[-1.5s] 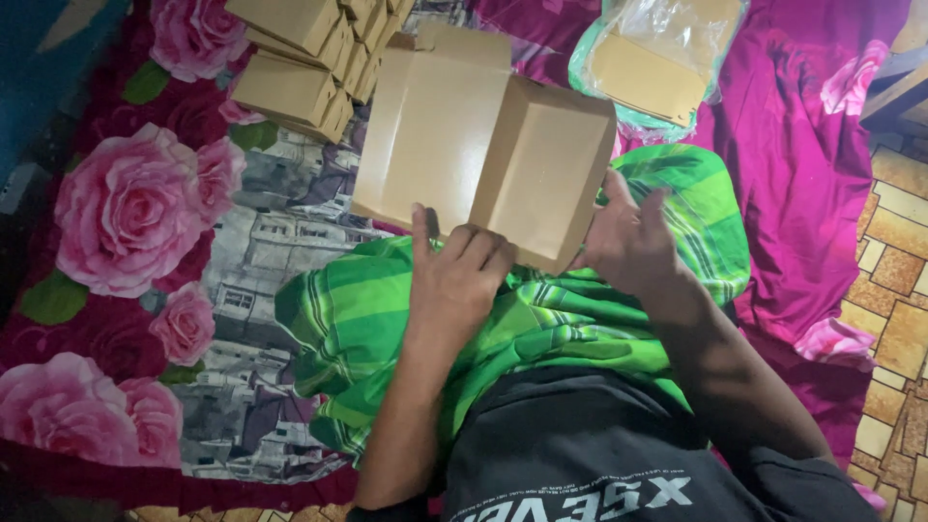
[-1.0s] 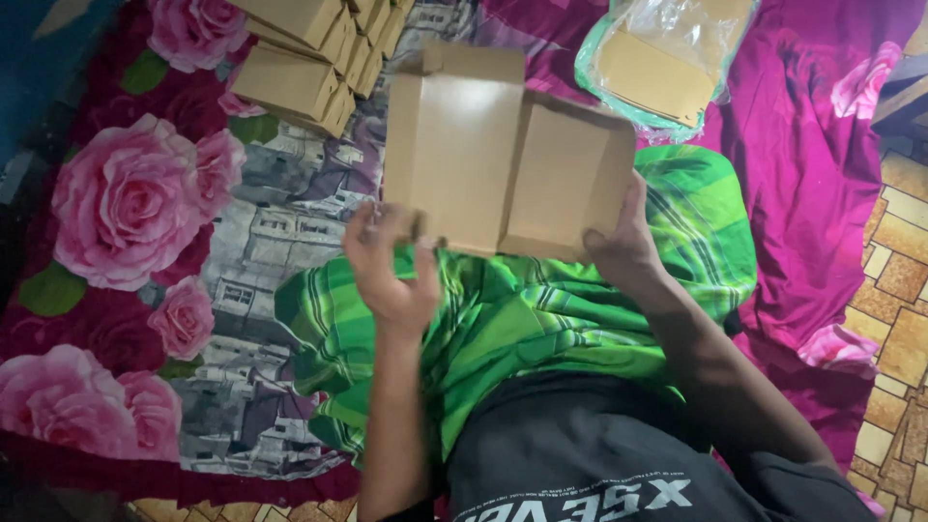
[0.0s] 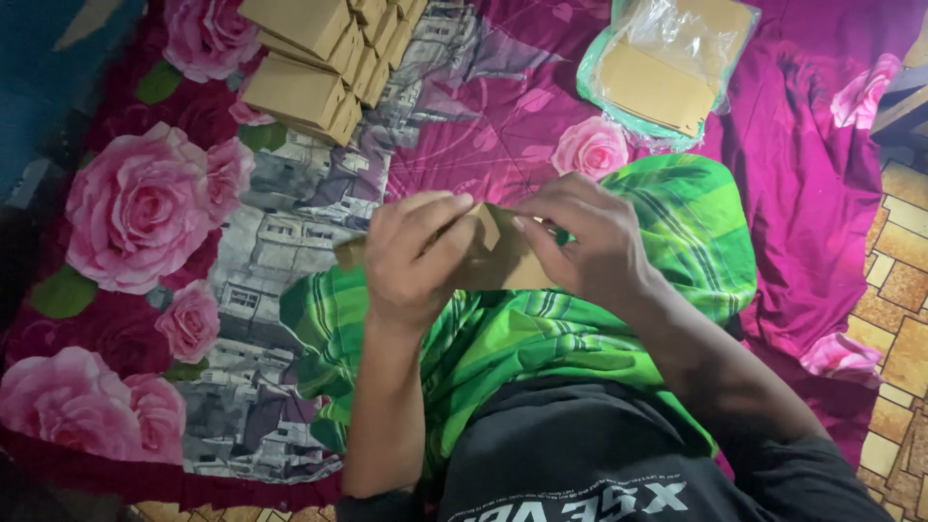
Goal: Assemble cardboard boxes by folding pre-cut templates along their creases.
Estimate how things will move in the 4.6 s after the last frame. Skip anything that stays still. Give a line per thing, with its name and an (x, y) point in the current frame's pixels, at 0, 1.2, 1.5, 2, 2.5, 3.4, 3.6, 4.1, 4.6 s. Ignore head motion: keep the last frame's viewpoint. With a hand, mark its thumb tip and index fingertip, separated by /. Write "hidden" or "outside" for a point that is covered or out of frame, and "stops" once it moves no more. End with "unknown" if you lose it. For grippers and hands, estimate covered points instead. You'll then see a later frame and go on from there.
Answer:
brown cardboard clamshell box: (486, 249) (461, 198) (440, 207) (444, 198) (438, 197) (434, 235) (437, 243) (483, 237) (476, 204)
left hand: (466, 210)/(477, 222) (499, 233)/(488, 236) (505, 236)/(495, 240) (501, 233)/(493, 238) (501, 229)/(499, 234) (490, 261)/(484, 262) (494, 260)/(488, 257) (503, 260)/(502, 236) (508, 252)/(506, 260)
right hand: (515, 216)/(510, 211) (510, 244)/(511, 238) (519, 233)/(524, 230) (512, 236)/(517, 231) (508, 244)/(515, 234) (502, 275)/(504, 264) (502, 270)/(498, 261) (511, 254)/(528, 226) (520, 279)/(521, 217)

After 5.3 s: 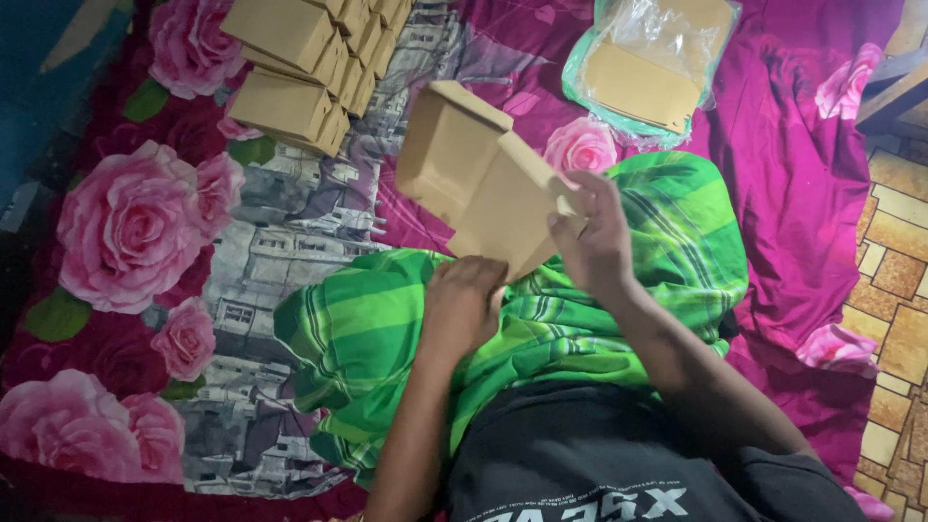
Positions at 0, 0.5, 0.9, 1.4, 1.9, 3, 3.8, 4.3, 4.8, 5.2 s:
brown cardboard clamshell box: (486, 181) (427, 218) (394, 221) (419, 278) (408, 271) (412, 280) (408, 268) stops
left hand: (500, 291)/(508, 268) (484, 239)/(483, 233) (485, 240)/(473, 237) (505, 237)/(477, 225) (503, 250)/(482, 239) (504, 250)/(482, 231) (501, 261)/(484, 239) (502, 260)/(488, 237) (509, 260)/(495, 241) (502, 254)/(491, 240)
right hand: (560, 217)/(576, 170) (497, 286)/(500, 251) (510, 252)/(521, 241) (520, 243)/(528, 226) (518, 247)/(524, 230) (514, 256)/(522, 226) (508, 257)/(512, 239) (516, 255)/(518, 240) (514, 252)/(515, 238) (508, 252)/(509, 240)

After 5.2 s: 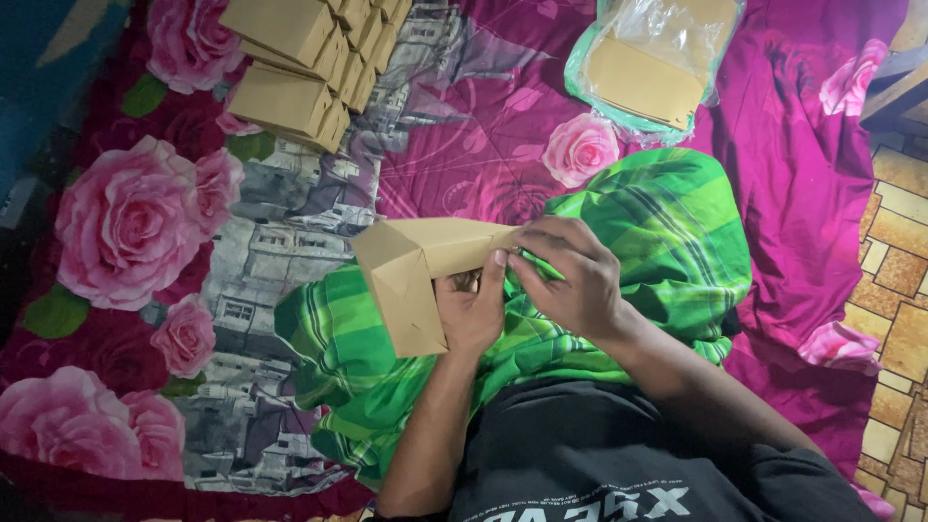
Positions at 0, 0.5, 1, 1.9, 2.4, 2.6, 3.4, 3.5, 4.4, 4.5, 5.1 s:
brown cardboard clamshell box: (416, 268) (423, 252) (445, 221) (477, 272) (476, 262) (494, 257) (502, 273) (503, 275) stops
left hand: (504, 252)/(492, 237) (508, 257)/(494, 245) (498, 257)/(477, 234) (481, 276)/(493, 277) (414, 296)/(407, 289) (449, 298)/(432, 280) (450, 302)/(453, 275) (453, 300)/(457, 279) (448, 299)/(448, 286) stops
right hand: (511, 250)/(512, 238) (514, 252)/(508, 241) (511, 260)/(502, 251) (502, 327)/(484, 250) (527, 268)/(523, 242) (544, 269)/(543, 249) (562, 275)/(555, 247) (561, 275)/(552, 253) (553, 265)/(549, 253) stops

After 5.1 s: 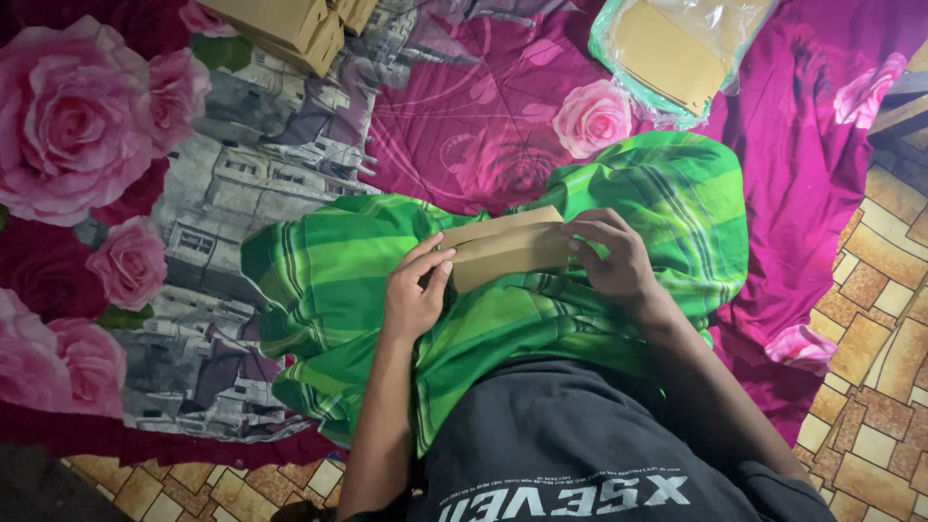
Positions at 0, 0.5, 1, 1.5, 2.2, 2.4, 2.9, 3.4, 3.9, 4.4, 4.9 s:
brown cardboard clamshell box: (505, 246) (508, 242) (472, 164) (320, 38) outside outside stops
flat pre-cut cardboard template: (671, 54) (671, 54) (671, 54) (671, 54) (671, 54) (671, 54) (671, 54) (671, 54) (671, 54) (692, 9) (683, 27)
left hand: (446, 262)/(454, 250) (449, 239)/(449, 226) (424, 139)/(424, 132) (415, 165)/(416, 165) (449, 177)/(447, 180) (454, 176)/(448, 179) (467, 189)/(462, 185) (542, 265)/(540, 203) (548, 249)/(566, 228) (557, 249)/(570, 220) (584, 246)/(579, 206)
right hand: (568, 238)/(563, 231) (561, 210)/(559, 189) (519, 150)/(517, 127) (390, 47)/(405, 50) (296, 6)/(313, 9) outside/(291, 20) (553, 126)/(566, 129) (678, 120)/(687, 120) (682, 78)/(687, 46) (692, 56)/(695, 47) (696, 63)/(695, 73)

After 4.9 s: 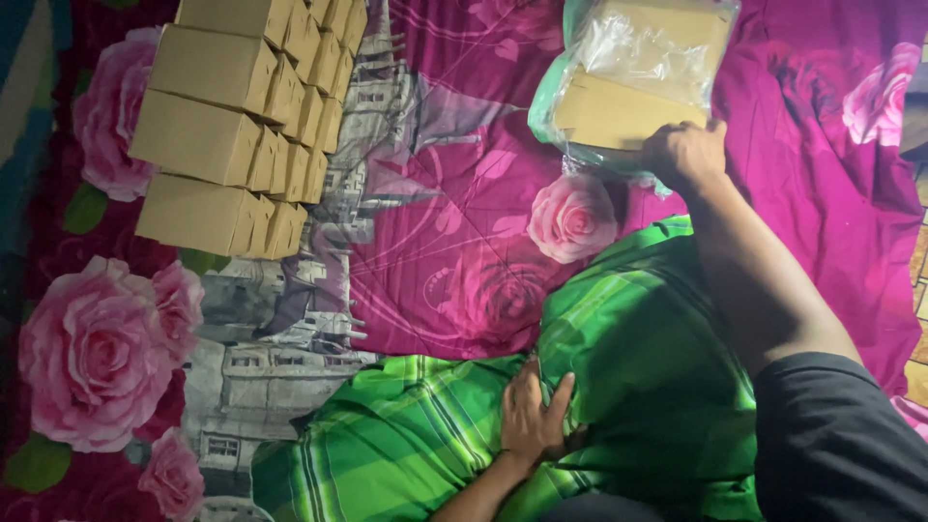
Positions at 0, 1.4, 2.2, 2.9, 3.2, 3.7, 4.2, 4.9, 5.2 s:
flat pre-cut cardboard template: (635, 104) (475, 245) (425, 262) (436, 242) (439, 236) (441, 235) (442, 235) (449, 229) (433, 235)
left hand: (588, 426)/(571, 374) (416, 332)/(392, 307) (421, 328)/(420, 323) (483, 351)/(462, 309) (479, 347)/(458, 304) (479, 335)/(462, 300) (484, 333)/(440, 308) (449, 317)/(440, 309) (426, 321)/(423, 309)
right hand: (660, 145)/(663, 153) (555, 175)/(548, 166) (459, 372)/(439, 319) (478, 308)/(475, 295) (500, 293)/(496, 281) (474, 325)/(460, 307) (488, 343)/(498, 283) (508, 300)/(508, 280) (495, 296)/(487, 282)

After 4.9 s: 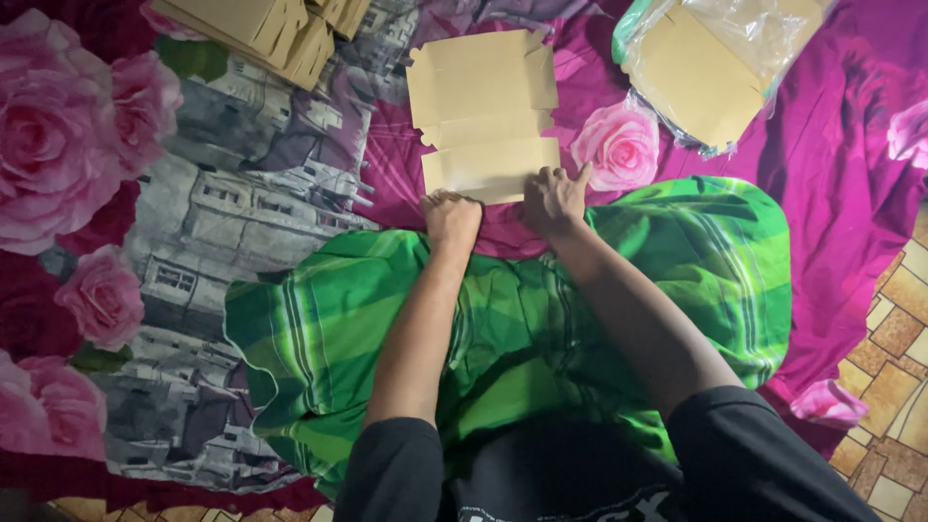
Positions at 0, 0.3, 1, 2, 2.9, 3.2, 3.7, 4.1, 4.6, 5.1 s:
flat pre-cut cardboard template: (486, 117) (472, 115) (477, 157) (480, 154) (490, 163) (453, 186) (457, 209) (484, 142) (478, 142) (463, 149)
left hand: (461, 207)/(452, 199) (447, 199)/(445, 187) (440, 179)/(437, 154) (481, 208)/(459, 169) (485, 218)/(492, 193) (425, 176)/(434, 186) (383, 171)/(405, 154) (428, 193)/(421, 174) (453, 207)/(465, 198) (456, 191)/(458, 188)
right hand: (527, 208)/(531, 189) (519, 198)/(513, 182) (522, 178)/(515, 145) (491, 214)/(490, 164) (506, 221)/(508, 183) (581, 147)/(579, 140) (512, 186)/(518, 194) (531, 170)/(538, 169) (553, 170)/(586, 139) (489, 233)/(475, 202)

